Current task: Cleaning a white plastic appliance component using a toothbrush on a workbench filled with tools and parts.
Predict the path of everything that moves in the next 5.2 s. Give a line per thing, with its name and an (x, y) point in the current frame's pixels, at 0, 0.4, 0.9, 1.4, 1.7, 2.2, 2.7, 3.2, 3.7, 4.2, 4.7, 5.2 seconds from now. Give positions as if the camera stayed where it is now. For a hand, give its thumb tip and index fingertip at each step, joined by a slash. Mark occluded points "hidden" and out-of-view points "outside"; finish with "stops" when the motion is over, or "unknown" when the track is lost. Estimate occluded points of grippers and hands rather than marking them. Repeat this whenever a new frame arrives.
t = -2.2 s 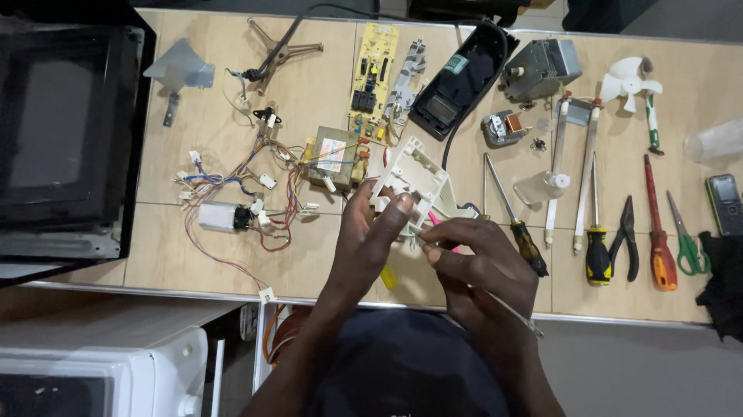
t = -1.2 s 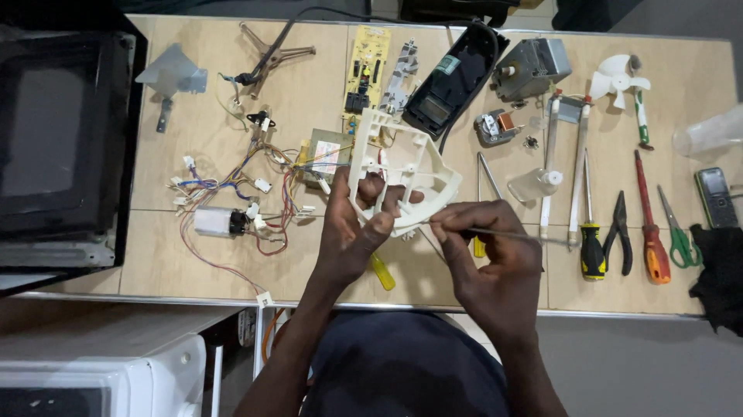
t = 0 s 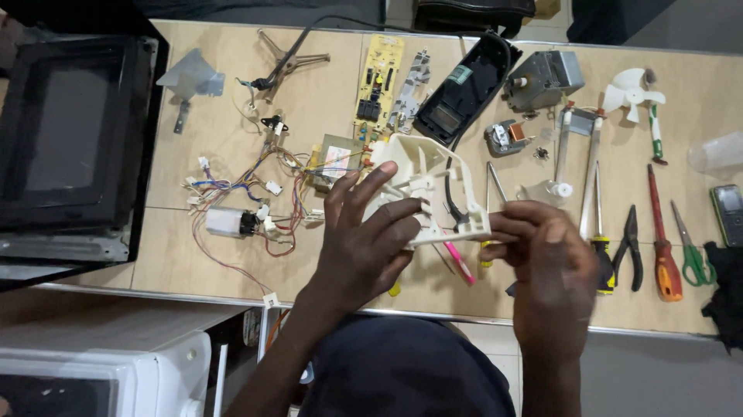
white plastic fan bracket: (427, 191) (443, 193) (440, 187) (434, 197) (448, 208) (450, 206) (454, 212) (465, 220) stops
thin metal rod with looped end: (527, 260) (533, 279) (519, 245) (521, 282) (617, 298) (587, 288) (584, 282) (580, 292) (577, 293) (577, 291) (576, 291) (574, 283)
left hand: (407, 237)/(414, 229) (420, 232)/(421, 234) (400, 242)/(337, 182) (420, 253)/(407, 216) (420, 262)/(414, 209) (412, 261)/(411, 208) (409, 264)/(371, 210) (403, 240)/(411, 196) (403, 241)/(405, 193) (400, 240)/(399, 191) stops
right hand: (551, 224)/(509, 209) (512, 225)/(469, 223) (497, 227)/(457, 216) (516, 242)/(457, 223) (567, 246)/(572, 244) (517, 249)/(519, 252) (516, 259)/(524, 246) (500, 255)/(513, 265) (491, 263)/(506, 264) (496, 264)/(508, 264) (496, 260)/(505, 262) (495, 260)/(507, 258)

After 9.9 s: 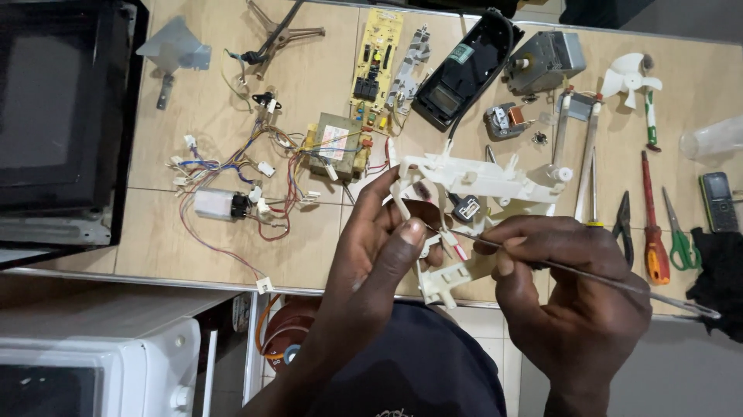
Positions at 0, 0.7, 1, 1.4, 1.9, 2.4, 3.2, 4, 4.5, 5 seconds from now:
thin metal rod with looped end: (583, 273) (561, 268) (557, 267) (558, 269) (554, 265) (553, 259) (558, 256) (565, 261) (563, 265) (554, 266)
left hand: (414, 226)/(406, 167) (404, 227)/(396, 167) (400, 225)/(392, 164) (402, 226)/(390, 164) (397, 221)/(389, 163) (401, 215)/(399, 161) (406, 214)/(396, 159) (413, 217)/(406, 165) (413, 221)/(407, 167) (406, 221)/(400, 168)
right hand: (501, 248)/(515, 251) (494, 250)/(504, 247) (488, 249)/(501, 247) (488, 253)/(499, 247) (484, 248)/(496, 246) (485, 244)/(492, 241) (491, 236)/(502, 240) (500, 245)/(507, 246) (500, 245)/(508, 249) (488, 248)/(495, 249)

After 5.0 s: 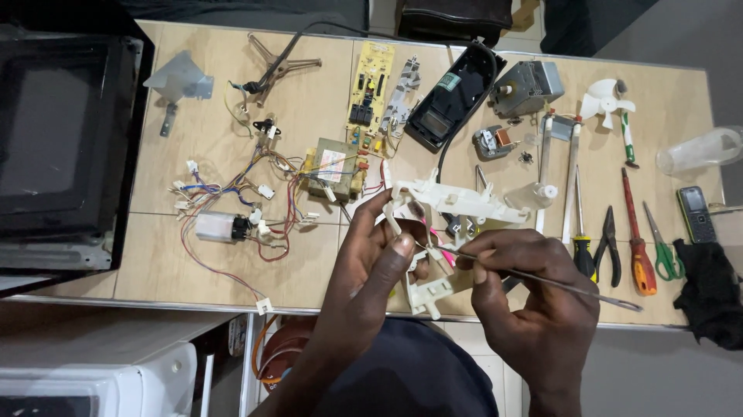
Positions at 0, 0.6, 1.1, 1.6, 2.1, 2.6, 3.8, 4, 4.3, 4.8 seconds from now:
white plastic fan bracket: (456, 225) (453, 222) (439, 209) (450, 230) (431, 238) (424, 234) (414, 205) (405, 209) (402, 213) (402, 219)
thin metal rod with looped end: (540, 278) (534, 276) (565, 284) (544, 280) (548, 263) (540, 252) (474, 239) (465, 243) stops
left hand: (403, 240)/(396, 190) (402, 239)/(391, 187) (394, 233)/(376, 186) (393, 224)/(387, 180) (391, 217)/(391, 213) (409, 241)/(411, 201) (400, 228)/(401, 204) (396, 229)/(399, 208) (394, 232)/(397, 217) (396, 235)/(394, 226)
right hand: (480, 263)/(486, 264) (478, 263)/(483, 264) (505, 260)/(523, 258) (480, 257)/(498, 260) (473, 240)/(483, 241) (476, 226)/(484, 227) (442, 230)/(431, 221) (418, 235)/(421, 224) (420, 231)/(421, 226) (414, 240)/(416, 233)

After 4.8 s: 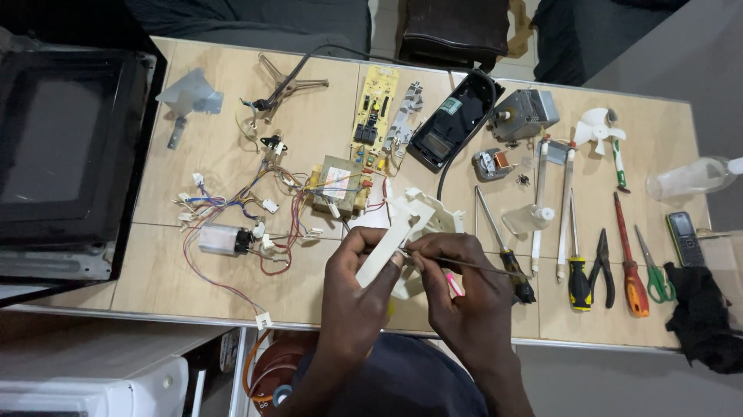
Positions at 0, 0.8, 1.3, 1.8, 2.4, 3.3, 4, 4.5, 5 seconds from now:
white plastic fan bracket: (406, 236) (396, 236) (389, 233) (382, 232) (390, 232) (391, 232) (386, 230) stops
thin metal rod with looped end: (467, 263) (456, 264) (448, 258) (437, 256) (463, 255) (452, 263) (448, 258) (445, 258) (439, 258)
left hand: (401, 252)/(398, 243) (388, 253)/(385, 246) (382, 250)/(381, 242) (372, 250)/(371, 243) (379, 252)/(375, 244) (378, 253)/(373, 241) stops
right hand: (419, 257)/(421, 250) (408, 257)/(412, 248) (398, 253)/(403, 246) (388, 255)/(392, 246) (404, 246)/(411, 243) (402, 252)/(409, 251) (393, 251)/(401, 247) stops

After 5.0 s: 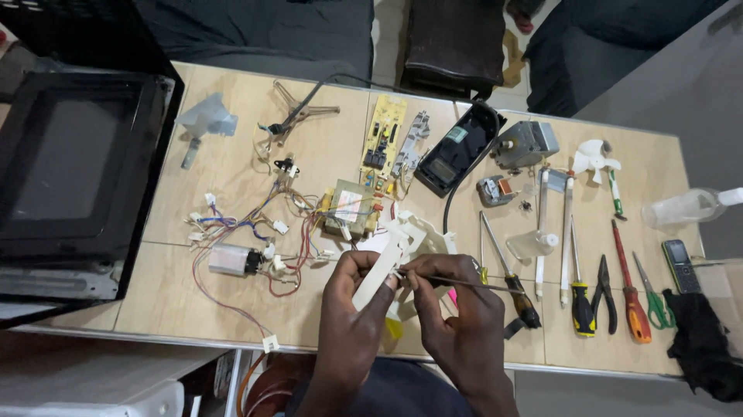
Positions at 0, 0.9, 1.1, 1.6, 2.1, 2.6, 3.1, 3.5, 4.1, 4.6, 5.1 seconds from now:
white plastic fan bracket: (403, 255) (404, 260) (406, 259) (409, 256) (413, 256) (413, 256) (417, 266) (403, 259) (382, 252) (391, 254) (399, 248)
thin metal rod with looped end: (460, 281) (454, 288) (469, 288) (467, 283) (474, 283) (475, 282) (540, 321) (447, 303) (435, 296) stops
pink toothbrush: (452, 295) (452, 295) (452, 295) (452, 295) (452, 295) (452, 295) (452, 295) (452, 295) (439, 274) (454, 277) (445, 308)
left hand: (392, 275)/(387, 265) (395, 278)/(388, 268) (396, 278)/(389, 268) (398, 276)/(393, 268) (400, 276)/(394, 264) (403, 277)/(398, 269) (400, 278)/(395, 265) (383, 271)/(375, 253) (359, 266)/(349, 251) (370, 266)/(365, 250) (380, 263)/(370, 252)
right hand: (414, 276)/(418, 270) (415, 281)/(419, 276) (422, 274)/(428, 275) (425, 276)/(426, 273) (426, 276)/(429, 271) (425, 279)/(430, 272) (488, 284)/(504, 303) (468, 297)/(465, 306) (443, 285)/(445, 285) (460, 292)/(460, 291) (453, 348)/(448, 327)

